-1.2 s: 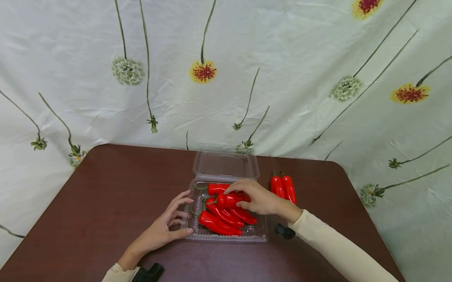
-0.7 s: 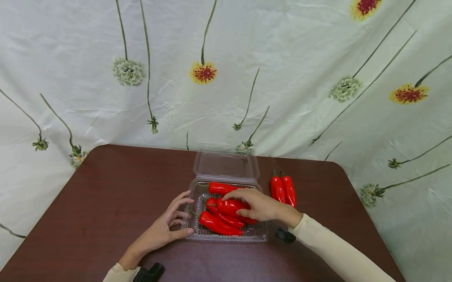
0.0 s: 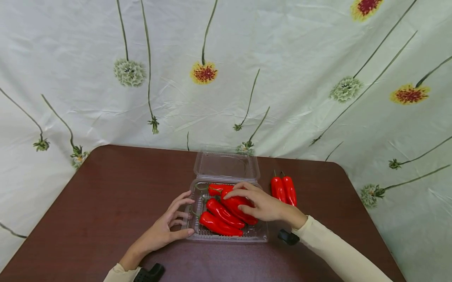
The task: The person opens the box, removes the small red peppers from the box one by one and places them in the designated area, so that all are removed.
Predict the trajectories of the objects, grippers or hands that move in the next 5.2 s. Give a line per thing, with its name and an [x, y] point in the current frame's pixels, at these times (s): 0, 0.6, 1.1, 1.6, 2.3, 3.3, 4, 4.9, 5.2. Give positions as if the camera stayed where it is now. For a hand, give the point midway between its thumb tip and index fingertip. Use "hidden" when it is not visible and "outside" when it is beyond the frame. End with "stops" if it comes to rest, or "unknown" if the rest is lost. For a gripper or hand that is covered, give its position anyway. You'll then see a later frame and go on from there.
small red pepper: [237, 201] [242, 193] [251, 179] [269, 173] [294, 180] [301, 192] stops
right hand: [222, 203] [230, 195] [242, 182] [260, 173] [284, 173] [290, 182] [287, 183] [289, 184] [290, 180]

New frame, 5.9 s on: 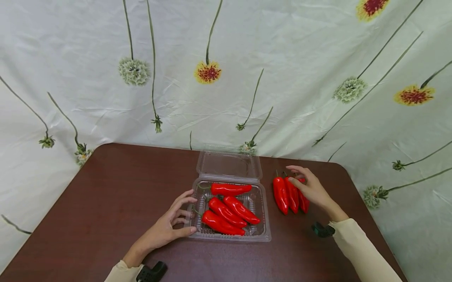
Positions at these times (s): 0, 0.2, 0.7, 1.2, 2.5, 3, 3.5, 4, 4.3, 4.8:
small red pepper: [230, 189] [230, 189] [230, 189] [230, 189] [225, 189] [225, 191] [229, 191] [235, 185] [243, 180] [262, 176]
right hand: [279, 174] [270, 174] [247, 178] [225, 188] [211, 192] [212, 193] [215, 192] [221, 184] [229, 179] [248, 174]

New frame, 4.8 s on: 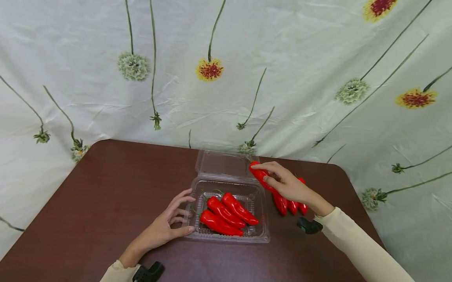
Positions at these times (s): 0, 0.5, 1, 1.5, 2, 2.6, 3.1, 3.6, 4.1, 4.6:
small red pepper: [263, 176] [284, 178] [298, 181] [310, 186] [316, 191] [313, 194] stops
right hand: [248, 174] [269, 174] [284, 174] [295, 176] [301, 179] [300, 183] stops

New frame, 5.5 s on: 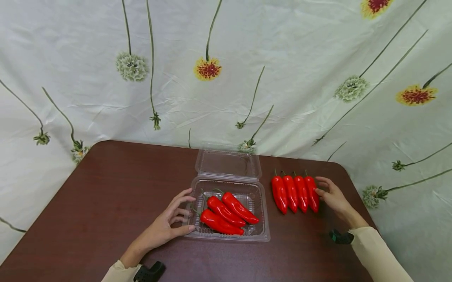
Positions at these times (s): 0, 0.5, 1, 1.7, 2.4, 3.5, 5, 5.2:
small red pepper: [239, 208] [239, 208] [239, 208] [239, 208] [239, 208] [238, 209] [258, 203] [266, 206]
right hand: [306, 183] [305, 176] [286, 174] [251, 189] [229, 200] [221, 208] [245, 193] [254, 195]

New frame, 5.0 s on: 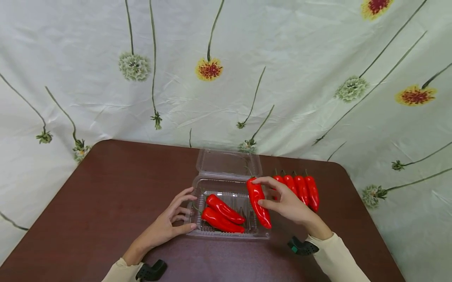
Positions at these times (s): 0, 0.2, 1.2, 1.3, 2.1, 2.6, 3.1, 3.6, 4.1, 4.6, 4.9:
small red pepper: [258, 202] [266, 205] [291, 236] [291, 238] [291, 239] [290, 241] [291, 239] [290, 238] [290, 228] stops
right hand: [246, 192] [255, 194] [278, 224] [277, 226] [276, 227] [277, 228] [279, 226] [279, 227] [279, 218] [253, 213] [232, 216]

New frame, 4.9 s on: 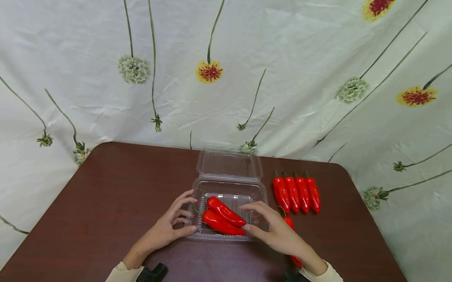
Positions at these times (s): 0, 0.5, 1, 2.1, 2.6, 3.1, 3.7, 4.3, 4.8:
small red pepper: [222, 223] [220, 223] [220, 222] [227, 215] [245, 205] [287, 208] [308, 228] [306, 240] [305, 241]
right hand: [232, 219] [212, 219] [208, 220] [213, 211] [232, 199] [271, 199] [293, 216] [291, 230] [290, 230]

